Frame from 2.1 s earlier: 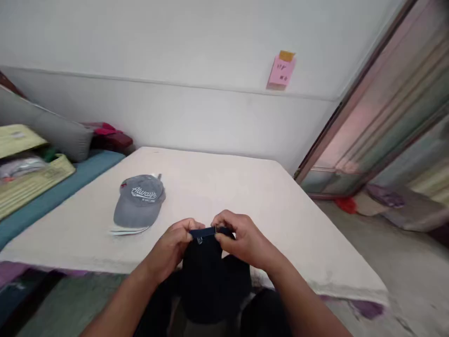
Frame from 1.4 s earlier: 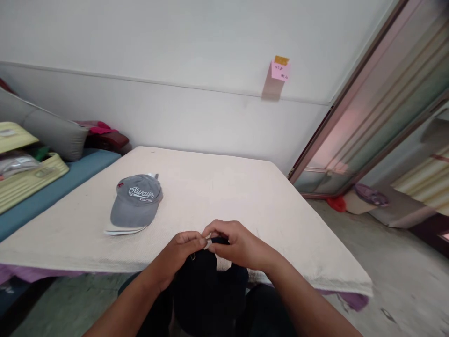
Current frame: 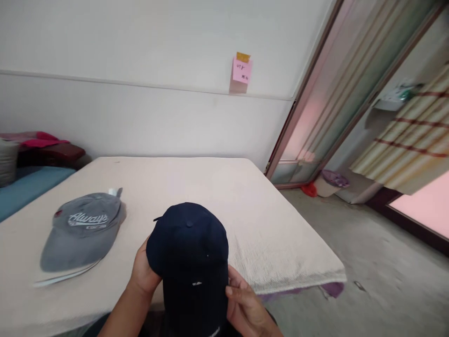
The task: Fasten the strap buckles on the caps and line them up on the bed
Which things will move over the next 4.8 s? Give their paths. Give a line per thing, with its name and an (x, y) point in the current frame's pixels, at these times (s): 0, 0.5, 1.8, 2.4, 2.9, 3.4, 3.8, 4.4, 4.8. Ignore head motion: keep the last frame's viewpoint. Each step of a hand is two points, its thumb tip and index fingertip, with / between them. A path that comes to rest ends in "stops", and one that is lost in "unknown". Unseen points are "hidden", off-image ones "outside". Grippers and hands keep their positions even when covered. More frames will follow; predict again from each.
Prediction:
navy baseball cap: (189, 262) (228, 196) (254, 183) stops
grey 'Always' baseball cap: (84, 229) (84, 229) (84, 229) (90, 230) (91, 223) (153, 229) (191, 264) (195, 277) (192, 274)
left hand: (161, 236)/(169, 218) (194, 227)/(200, 225) (137, 246)/(137, 249) (65, 248)/(55, 257) (68, 227)/(57, 239) (124, 237)/(123, 237) (164, 295)/(167, 281) (170, 255)/(174, 255) (165, 250)/(160, 246)
right hand: (231, 281)/(217, 260) (246, 204)/(243, 194) (237, 211)/(241, 208) (195, 233)/(194, 232) (193, 233)/(192, 233) (194, 225)/(185, 235) (223, 217)/(207, 221) (228, 251)/(216, 241) (235, 247)/(221, 229)

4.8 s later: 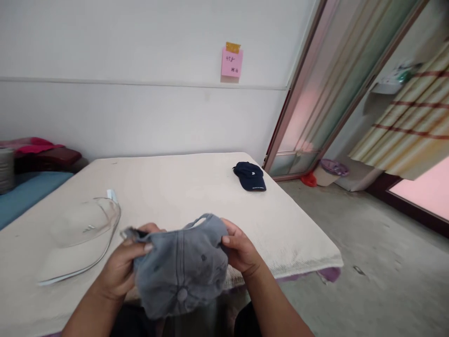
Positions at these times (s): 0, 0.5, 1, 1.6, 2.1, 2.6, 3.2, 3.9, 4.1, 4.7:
grey 'Always' baseball cap: (182, 268) (192, 263) (195, 264) (194, 265) (195, 265) (196, 267) (195, 270) (196, 272) stops
left hand: (153, 246)/(149, 243) (189, 234)/(193, 233) (188, 231)/(196, 232) (186, 234)/(190, 240) (186, 235)/(190, 237) (189, 234)/(191, 240) (190, 237)/(192, 244) (192, 236)/(192, 246) stops
right hand: (222, 238)/(210, 222) (215, 228)/(209, 224) (211, 226)/(208, 218) (202, 228)/(200, 228) (203, 234)/(201, 233) (199, 230)/(200, 234) (198, 239)/(198, 242) (196, 235)/(198, 237) stops

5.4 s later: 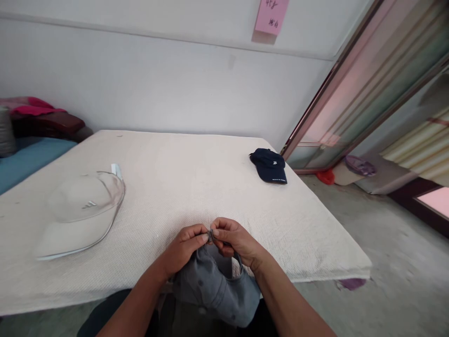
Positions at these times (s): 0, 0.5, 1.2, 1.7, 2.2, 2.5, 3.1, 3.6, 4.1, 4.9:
left hand: (210, 236)/(211, 243) (210, 236)/(211, 243) (207, 231)/(202, 231) (206, 231)/(206, 236) (205, 229)/(203, 233) (206, 233)/(205, 233) (206, 236)/(207, 235) (208, 237)/(209, 237) (209, 237)/(207, 237) (211, 241)/(209, 241)
right hand: (212, 232)/(214, 233) (213, 235)/(214, 236) (210, 234)/(208, 228) (210, 239)/(204, 232) (211, 236)/(207, 231) (215, 226)/(214, 230) (214, 231)/(215, 232) (214, 236)/(215, 233) (217, 232)/(217, 231) (217, 241)/(215, 240)

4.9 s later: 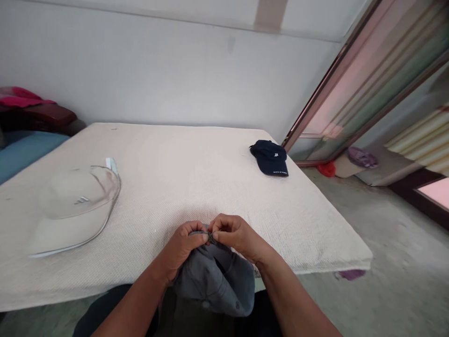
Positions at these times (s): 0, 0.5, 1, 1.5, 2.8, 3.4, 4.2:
right hand: (215, 236)/(213, 235) (218, 227)/(217, 226) (215, 230)/(213, 230) (213, 236)/(211, 228) (218, 236)/(212, 230) (217, 235)/(213, 229) (216, 239)/(215, 234)

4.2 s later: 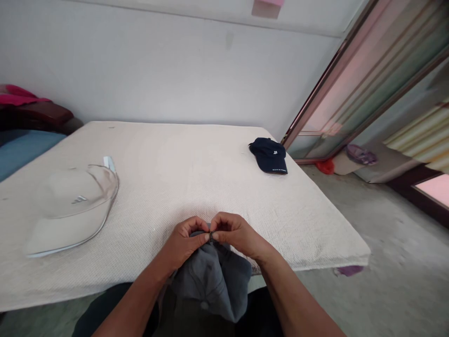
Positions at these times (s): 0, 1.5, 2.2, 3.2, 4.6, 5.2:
grey 'Always' baseball cap: (211, 279) (211, 279) (211, 278) (211, 269) (210, 274) (211, 274)
right hand: (214, 237)/(213, 233) (214, 236)/(212, 232) (213, 233)/(215, 230) (225, 215)/(225, 215) (217, 232)/(216, 232) (214, 232)/(214, 230)

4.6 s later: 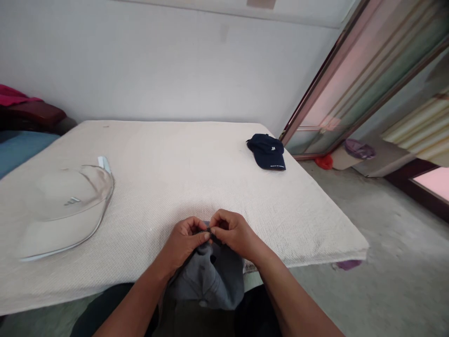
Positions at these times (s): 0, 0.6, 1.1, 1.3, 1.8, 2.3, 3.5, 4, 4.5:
left hand: (212, 232)/(206, 230) (213, 232)/(206, 230) (212, 233)/(209, 232) (212, 232)/(210, 231) (212, 232)/(210, 231) (212, 231)/(208, 229) (214, 233)/(210, 232) (214, 233)/(208, 234) (215, 236)/(213, 237)

